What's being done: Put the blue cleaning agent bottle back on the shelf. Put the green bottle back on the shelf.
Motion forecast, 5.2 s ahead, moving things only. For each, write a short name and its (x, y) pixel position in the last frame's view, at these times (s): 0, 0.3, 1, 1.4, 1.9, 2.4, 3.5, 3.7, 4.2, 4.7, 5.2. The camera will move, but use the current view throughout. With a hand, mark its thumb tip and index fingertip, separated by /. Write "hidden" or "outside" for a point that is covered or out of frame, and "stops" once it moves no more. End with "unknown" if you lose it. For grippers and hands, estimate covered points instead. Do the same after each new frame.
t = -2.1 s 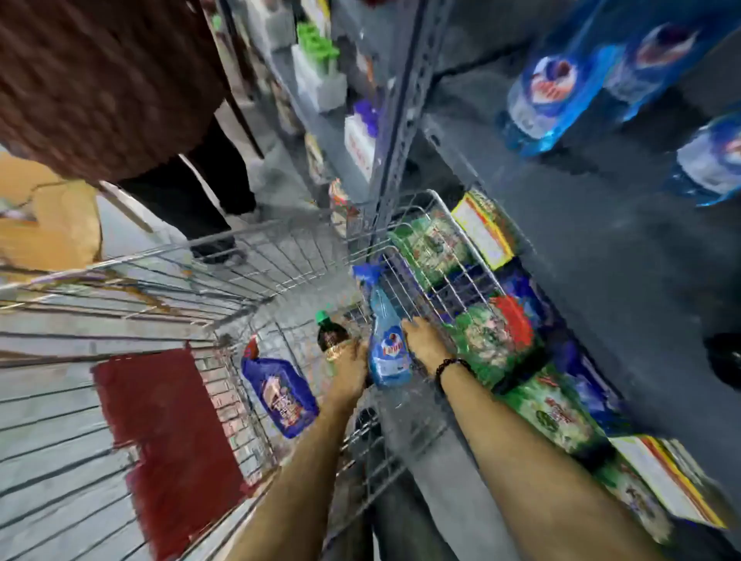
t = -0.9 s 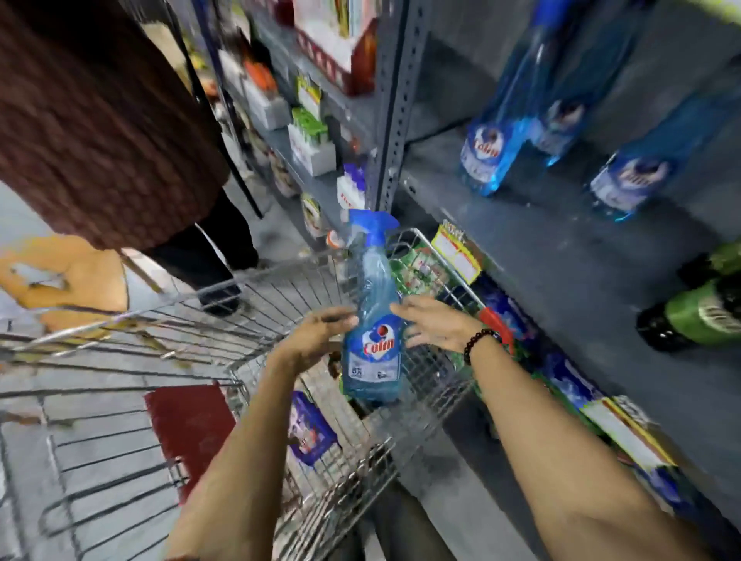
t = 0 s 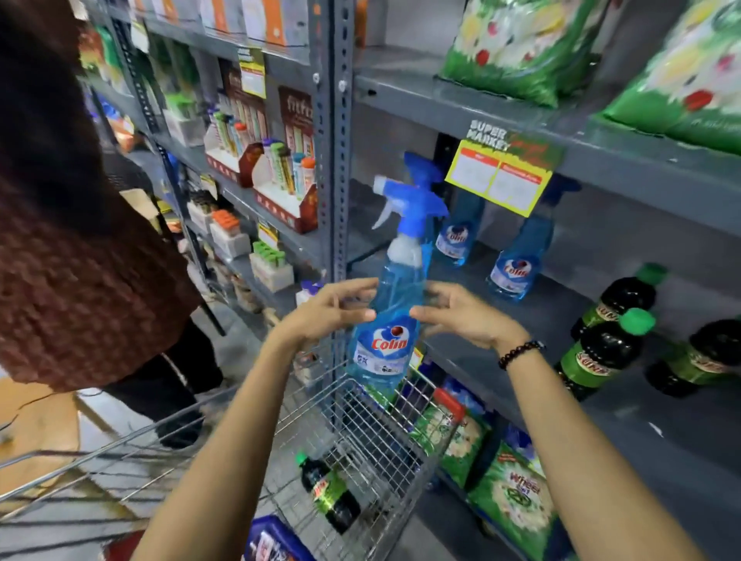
blue Colin spray bottle with white neck: (394, 301) (461, 280) (469, 266) stops
dark Sunny bottle with green cap: (328, 492) (328, 492) (328, 492) (328, 492) (328, 492) (321, 486) (485, 339) (559, 384) (684, 417) (679, 407) (681, 404)
left hand: (370, 320)/(379, 285) (439, 287)/(443, 265) (426, 307)/(420, 289) (315, 412)/(309, 404) (301, 505)/(310, 502) (307, 488)/(316, 490) (474, 314)/(465, 306) (538, 356)/(534, 344) (670, 408)/(680, 391) (654, 413)/(642, 399) (385, 432)/(393, 434)
right hand: (408, 312)/(398, 293) (470, 288)/(471, 271) (475, 290)/(488, 276) (364, 375)/(368, 376) (331, 459)/(337, 471) (322, 467)/(325, 483) (532, 325)/(486, 308) (615, 383)/(560, 357) (727, 438)/(709, 405) (707, 427)/(703, 412) (441, 405)/(435, 414)

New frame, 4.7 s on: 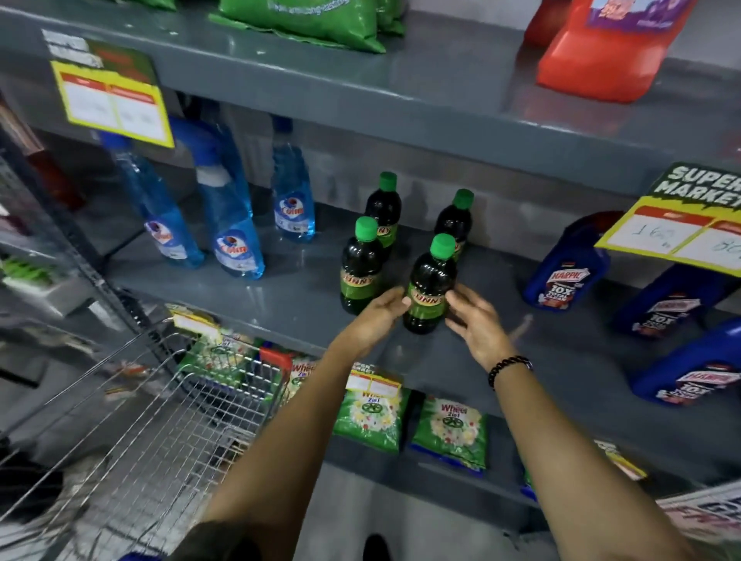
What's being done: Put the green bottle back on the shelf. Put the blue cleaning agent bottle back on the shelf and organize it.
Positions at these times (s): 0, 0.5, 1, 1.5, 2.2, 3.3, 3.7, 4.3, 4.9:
blue Harpic bottle with red cap: outside outside outside outside (93, 441) (544, 427) (586, 354) (599, 326) (589, 324)
left hand: (408, 298)/(406, 289) (182, 416)/(200, 412) outside outside (64, 456)/(68, 446) (497, 436)/(523, 382) (556, 362)/(564, 332) (569, 351)/(555, 313) (596, 377)/(532, 340)
right hand: (445, 294)/(443, 283) (237, 364)/(227, 376) (120, 544)/(138, 547) outside (124, 415)/(124, 412) (581, 431)/(554, 377) (609, 371)/(608, 340) (617, 353)/(624, 333) (647, 387)/(721, 398)

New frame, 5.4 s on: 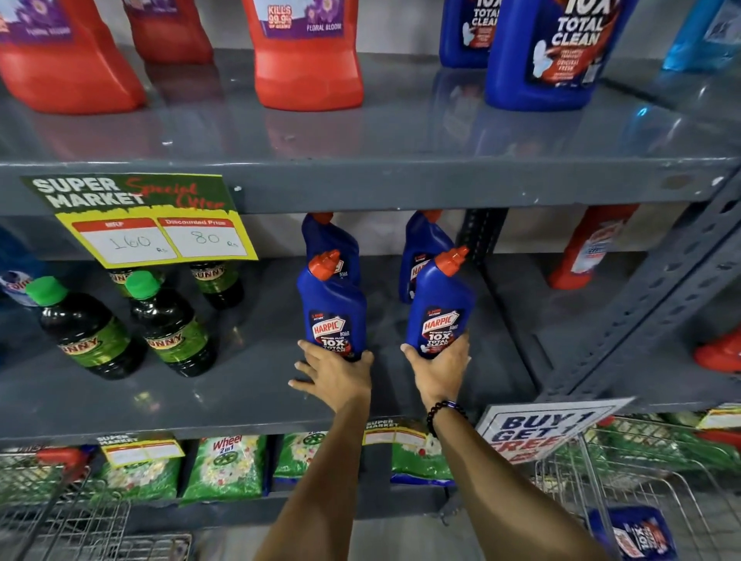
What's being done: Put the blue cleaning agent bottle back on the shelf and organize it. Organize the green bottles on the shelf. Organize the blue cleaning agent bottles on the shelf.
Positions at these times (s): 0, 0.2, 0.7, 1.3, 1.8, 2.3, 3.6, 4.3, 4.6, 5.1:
left hand: (369, 353)/(298, 344) (369, 350)/(295, 345) (362, 350)/(293, 343) (344, 376)/(278, 358) (117, 408)/(62, 402) (123, 381)/(92, 354) (124, 364)/(100, 347) (126, 361)/(101, 346) (122, 374)/(81, 344) outside
right hand: (401, 345)/(457, 327) (396, 347)/(453, 331) (398, 347)/(455, 332) (396, 367)/(468, 349) (223, 406)/(269, 381) (155, 372)/(209, 345) (163, 363)/(204, 347) (169, 363)/(209, 339) (161, 376)/(227, 337) outside/(56, 382)

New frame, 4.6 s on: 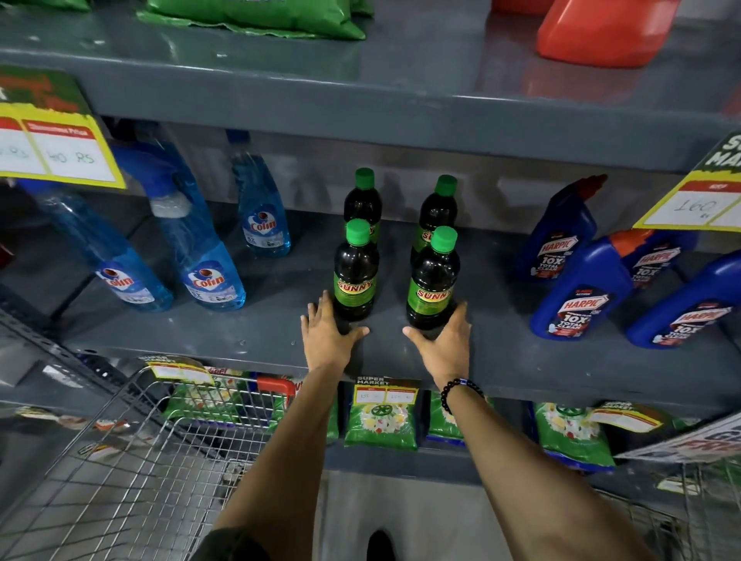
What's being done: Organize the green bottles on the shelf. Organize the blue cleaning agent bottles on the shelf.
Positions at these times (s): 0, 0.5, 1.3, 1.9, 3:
blue Colin spray bottle with white neck: (197, 245) (197, 245) (222, 253) stops
blue Colin spray bottle: (102, 254) (102, 254) (107, 243) (111, 240) (113, 241)
left hand: (364, 322)/(323, 288) (228, 341)/(183, 332) (178, 301)/(126, 290) (179, 296)/(120, 287) (182, 303)/(107, 290)
right hand: (404, 328)/(455, 300) (275, 361)/(311, 320) (224, 309)/(239, 300) (229, 313)/(240, 300) (229, 317)/(242, 304)

